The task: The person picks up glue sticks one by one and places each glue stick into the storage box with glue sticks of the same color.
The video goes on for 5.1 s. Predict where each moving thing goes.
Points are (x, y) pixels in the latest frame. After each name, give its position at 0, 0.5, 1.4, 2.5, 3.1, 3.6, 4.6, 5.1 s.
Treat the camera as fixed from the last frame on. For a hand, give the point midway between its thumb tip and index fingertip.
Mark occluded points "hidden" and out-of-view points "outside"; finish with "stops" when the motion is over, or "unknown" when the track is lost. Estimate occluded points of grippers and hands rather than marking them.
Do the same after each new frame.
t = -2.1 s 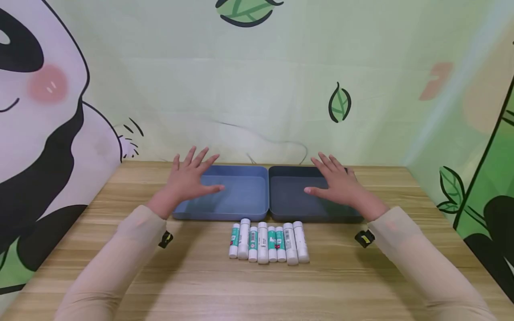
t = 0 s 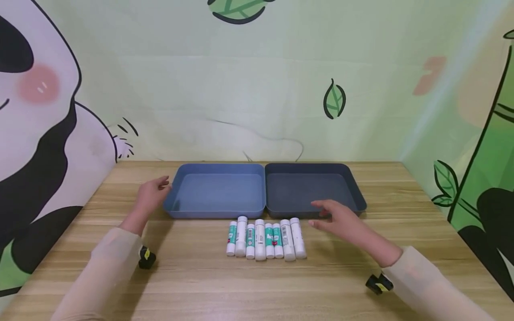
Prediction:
white glue stick: (298, 238) (298, 238) (298, 238) (298, 238) (298, 237) (299, 237) (304, 239) (309, 231)
right hand: (303, 209) (303, 215) (295, 223) (293, 224) (291, 226) (291, 224) (296, 224) (300, 216)

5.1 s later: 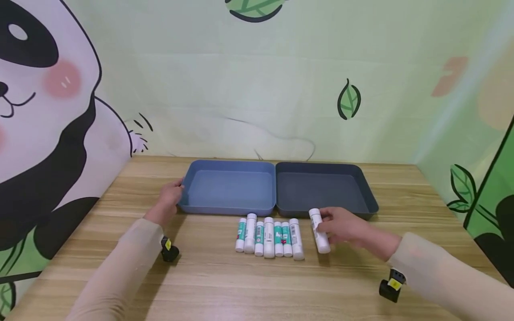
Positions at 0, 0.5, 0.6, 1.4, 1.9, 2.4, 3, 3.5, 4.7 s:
white glue stick: (319, 231) (330, 209) (332, 205) (339, 172) (347, 152) (354, 139) (352, 145) (350, 158) (353, 178)
right hand: (310, 216) (320, 195) (322, 192) (326, 162) (333, 144) (341, 133) (341, 140) (340, 151) (339, 175)

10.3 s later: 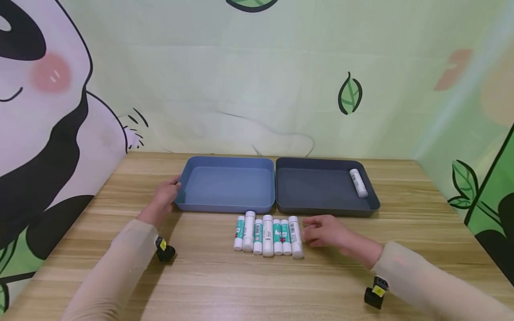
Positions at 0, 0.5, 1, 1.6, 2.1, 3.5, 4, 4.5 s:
white glue stick: (296, 237) (296, 237) (296, 237) (297, 237) (297, 237) (312, 194) (324, 160) hidden
right hand: (296, 224) (292, 223) (290, 222) (290, 224) (290, 224) (304, 183) (315, 153) unknown

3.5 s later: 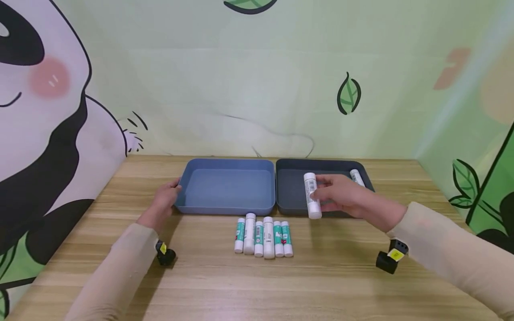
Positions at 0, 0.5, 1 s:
white glue stick: (312, 195) (324, 161) hidden
right hand: (304, 184) (315, 154) unknown

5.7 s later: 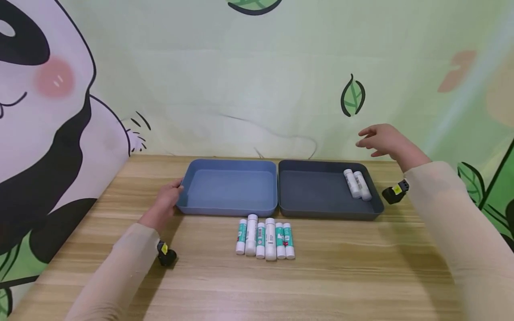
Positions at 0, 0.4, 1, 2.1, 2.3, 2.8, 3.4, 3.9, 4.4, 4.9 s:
green-labeled glue stick: (288, 241) (288, 241) (288, 241) (288, 241) (288, 241) (289, 241) (290, 241) (292, 240) (293, 220) (292, 178)
right hand: (347, 142) (351, 130) (332, 158) (292, 226) (289, 228) (284, 227) (282, 228) (284, 228) (284, 209) (283, 169)

